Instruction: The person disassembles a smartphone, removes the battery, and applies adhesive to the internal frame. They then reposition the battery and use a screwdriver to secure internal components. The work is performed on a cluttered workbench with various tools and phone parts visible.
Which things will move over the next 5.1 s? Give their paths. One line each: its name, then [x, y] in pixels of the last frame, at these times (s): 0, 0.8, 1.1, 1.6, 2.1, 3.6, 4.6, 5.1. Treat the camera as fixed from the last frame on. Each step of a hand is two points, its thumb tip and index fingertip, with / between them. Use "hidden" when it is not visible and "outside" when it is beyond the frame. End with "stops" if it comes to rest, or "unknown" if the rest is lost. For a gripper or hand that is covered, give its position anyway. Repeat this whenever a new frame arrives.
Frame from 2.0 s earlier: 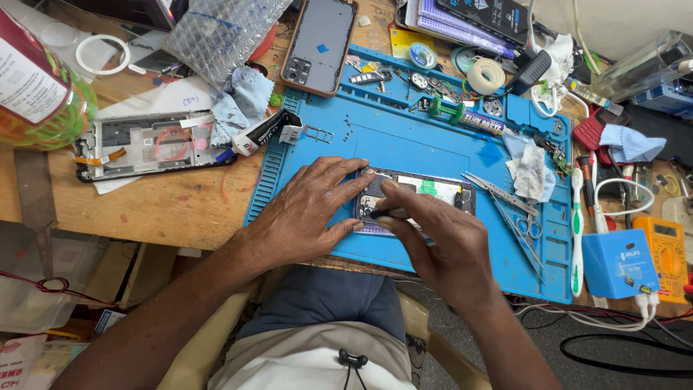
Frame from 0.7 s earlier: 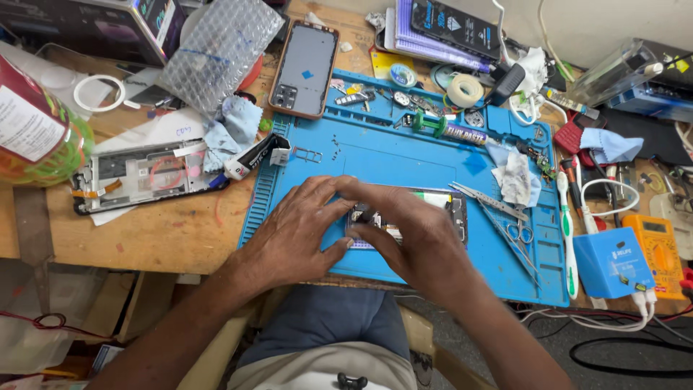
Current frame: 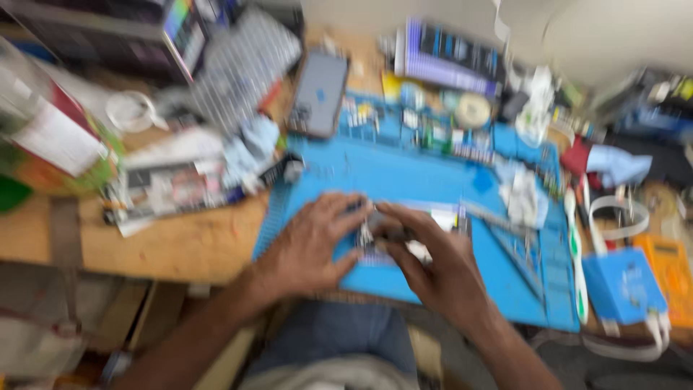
black precision screwdriver: [388, 231] [395, 145] [431, 163] [428, 170] [424, 173] [407, 195] [385, 178] [385, 179]
left hand: [357, 253]/[366, 205] [359, 256]/[366, 195] [358, 254]/[361, 175] [361, 255]/[362, 176] [360, 254]/[360, 176] [361, 256]/[360, 177] [359, 253]/[366, 205] [363, 250]/[369, 207]
right hand: [389, 245]/[384, 212] [385, 154]/[407, 106] [420, 165]/[461, 118] [415, 176]/[449, 133] [413, 178]/[448, 137] [396, 202]/[417, 169] [385, 188]/[387, 145] [373, 183]/[376, 140]

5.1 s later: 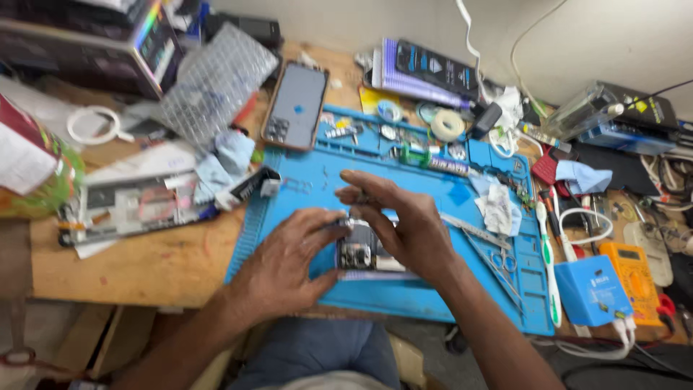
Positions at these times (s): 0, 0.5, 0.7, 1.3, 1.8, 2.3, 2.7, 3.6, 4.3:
black precision screwdriver: [360, 200] [367, 188] [364, 185] [365, 194] [405, 179] [359, 158] [387, 171] [424, 264] [392, 259]
left hand: [341, 272]/[345, 227] [339, 270]/[349, 234] [338, 270]/[349, 236] [337, 274]/[349, 238] [336, 273]/[350, 237] [340, 278]/[352, 240] [341, 278]/[350, 233] [343, 278]/[344, 224] [342, 279]/[353, 239]
right hand: [349, 205]/[349, 163] [354, 203]/[356, 160] [355, 204]/[353, 157] [353, 208]/[365, 160] [371, 190]/[405, 143] [347, 167]/[369, 119] [373, 185]/[413, 140] [412, 269]/[458, 240] [378, 270]/[396, 238]

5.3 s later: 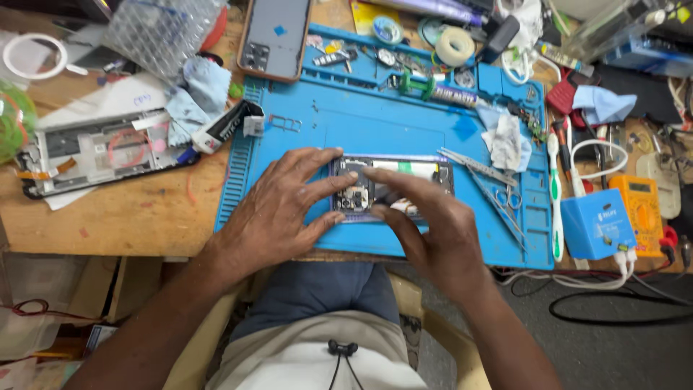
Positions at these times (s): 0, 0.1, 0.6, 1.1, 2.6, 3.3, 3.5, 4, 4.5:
black precision screwdriver: [384, 196] [399, 191] [400, 189] [396, 188] [364, 84] [431, 146] stops
right hand: [380, 204]/[393, 166] [381, 203]/[391, 166] [376, 204]/[396, 168] [373, 200]/[394, 161] [350, 93]/[381, 33] [415, 148]/[466, 108] stops

